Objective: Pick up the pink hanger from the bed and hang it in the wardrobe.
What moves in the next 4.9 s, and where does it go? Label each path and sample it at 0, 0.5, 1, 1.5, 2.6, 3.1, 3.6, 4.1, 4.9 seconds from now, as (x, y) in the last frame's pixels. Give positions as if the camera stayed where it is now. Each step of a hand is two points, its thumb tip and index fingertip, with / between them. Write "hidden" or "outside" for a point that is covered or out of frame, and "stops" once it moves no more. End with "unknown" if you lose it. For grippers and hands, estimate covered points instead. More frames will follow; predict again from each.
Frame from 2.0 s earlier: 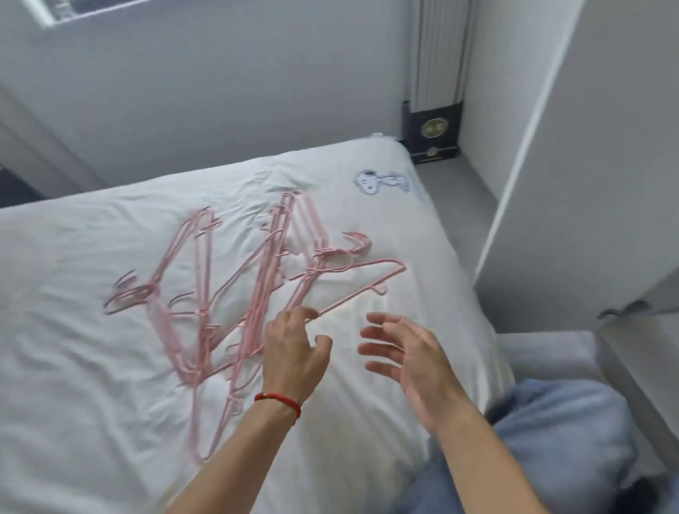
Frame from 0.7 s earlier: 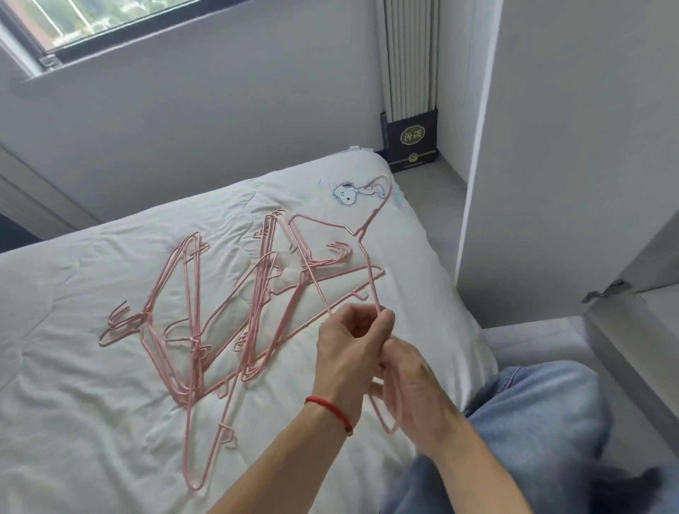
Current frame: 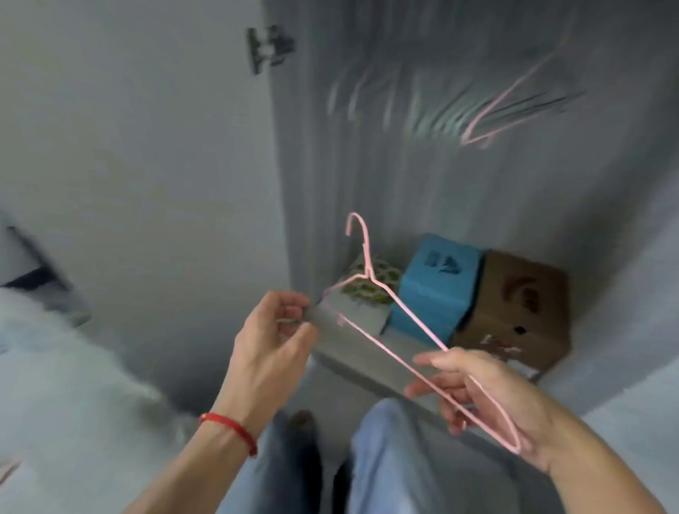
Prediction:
pink hanger: (398, 323) (617, 176) (609, 73) (589, 98) stops
pink hanger: outside outside outside outside outside outside outside (113, 430) (598, 257)
left hand: (309, 328)/(314, 303) (511, 144)/(524, 133) (504, 109)/(521, 94) (481, 122)/(496, 104) outside outside outside (150, 391)/(156, 423) (480, 217)/(490, 210)
right hand: (427, 362)/(416, 373) (606, 194)/(588, 217) (597, 73)/(595, 103) (581, 91)/(564, 118) outside outside outside (192, 422)/(189, 475) (575, 301)/(567, 312)

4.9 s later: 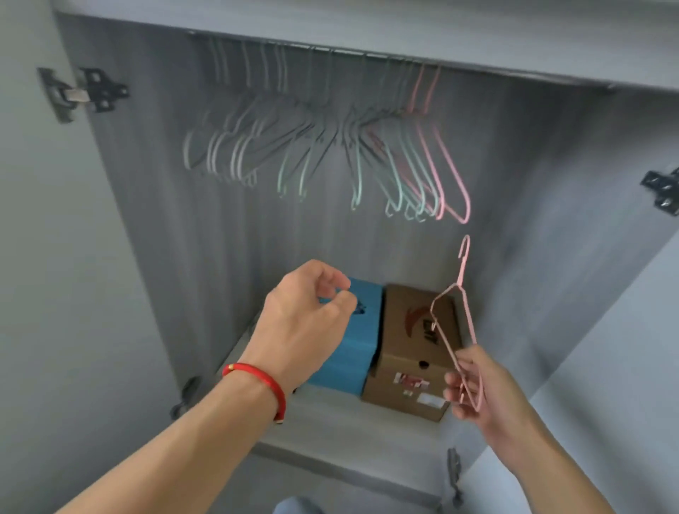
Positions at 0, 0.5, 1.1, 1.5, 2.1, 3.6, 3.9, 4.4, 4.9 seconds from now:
pink hanger: (454, 334) (490, 178) (452, 145) (442, 149) (424, 156) stops
pink hanger: hidden hidden hidden hidden hidden hidden hidden outside (472, 363)
left hand: (343, 292)/(351, 283) (402, 153)/(404, 156) (367, 155)/(376, 145) (361, 165)/(371, 155) (254, 345)/(265, 322) unknown
right hand: (452, 356)/(448, 368) (496, 209)/(486, 215) (457, 161)/(451, 170) (446, 149)/(428, 185) (340, 374)/(327, 386) unknown

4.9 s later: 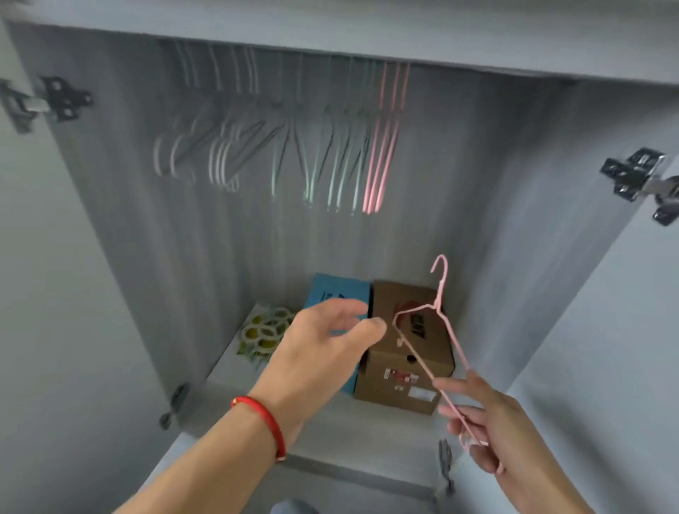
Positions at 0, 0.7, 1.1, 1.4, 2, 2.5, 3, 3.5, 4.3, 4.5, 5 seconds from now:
pink hanger: (440, 355) (420, 142) (409, 161) stops
pink hanger: hidden hidden hidden hidden hidden hidden hidden hidden (236, 505) (389, 399) (449, 202)
left hand: (384, 316)/(376, 305) (338, 161)/(343, 167) (311, 177)/(316, 183) (247, 237)/(264, 232) outside unknown
right hand: (460, 368)/(431, 386) (434, 142)/(402, 170) (423, 159)/(407, 180) (414, 251)/(405, 249) outside unknown

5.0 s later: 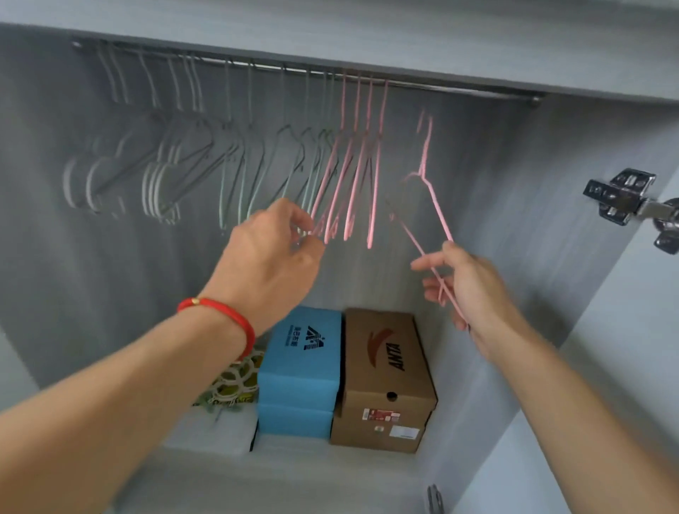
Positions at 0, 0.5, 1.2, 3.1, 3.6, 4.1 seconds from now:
pink hanger: (433, 233) (402, 172) (386, 186) stops
left hand: (313, 231)/(315, 221) (303, 207)/(308, 201) (249, 265)/(261, 241) unknown
right hand: (451, 245)/(415, 269) (418, 192)/(388, 221) (421, 255)/(403, 266) unknown

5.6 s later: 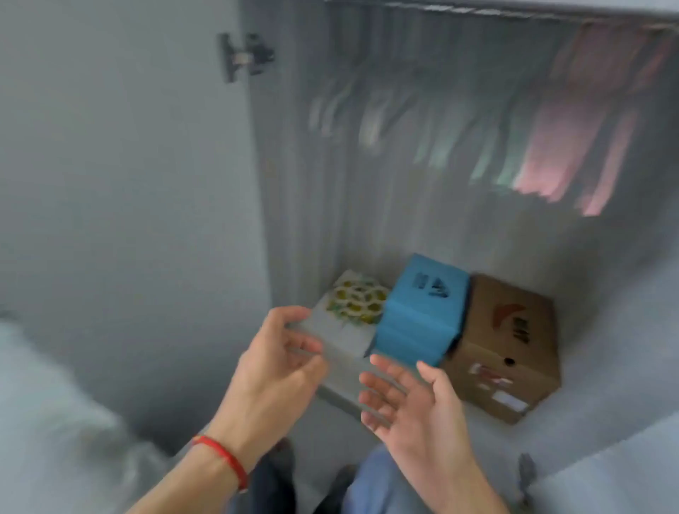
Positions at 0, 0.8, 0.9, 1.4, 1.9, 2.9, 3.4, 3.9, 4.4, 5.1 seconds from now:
pink hanger: hidden outside outside outside outside outside (657, 137) (643, 154) stops
left hand: (319, 366)/(315, 317) outside outside outside (195, 466)/(204, 498) (532, 170)/(533, 155) (514, 162)/(518, 148) (435, 255)/(450, 234) outside/(89, 483) unknown
right hand: (414, 364)/(371, 363) outside outside outside outside (677, 199)/(654, 222) (658, 127)/(642, 158) (572, 295)/(545, 303) (158, 485)/(136, 495) outside

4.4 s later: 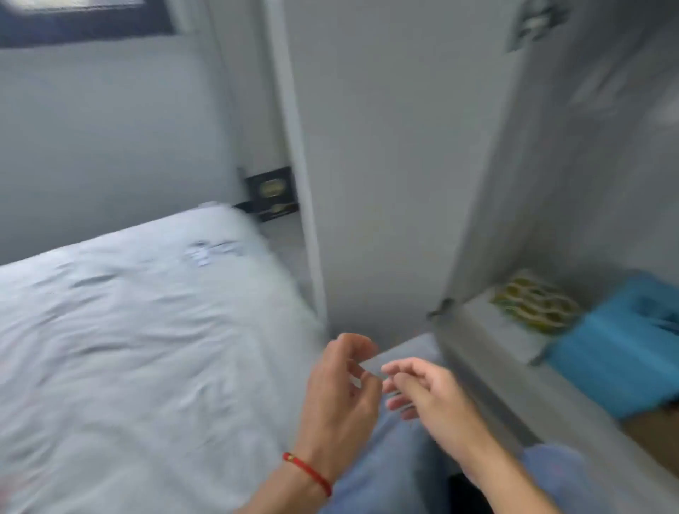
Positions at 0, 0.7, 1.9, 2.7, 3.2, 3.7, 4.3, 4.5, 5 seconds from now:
pink hanger: hidden outside (212, 373) (586, 378) outside outside outside outside hidden
bunch of pink hangers: hidden outside (200, 381) (252, 374) stops
left hand: (365, 384)/(377, 357) outside (212, 461)/(228, 449) (555, 329)/(572, 319) outside outside outside outside (303, 395)/(317, 385)
right hand: (398, 383)/(384, 382) outside (216, 457)/(268, 407) (653, 460)/(632, 482) outside outside outside outside (373, 389)/(368, 379)

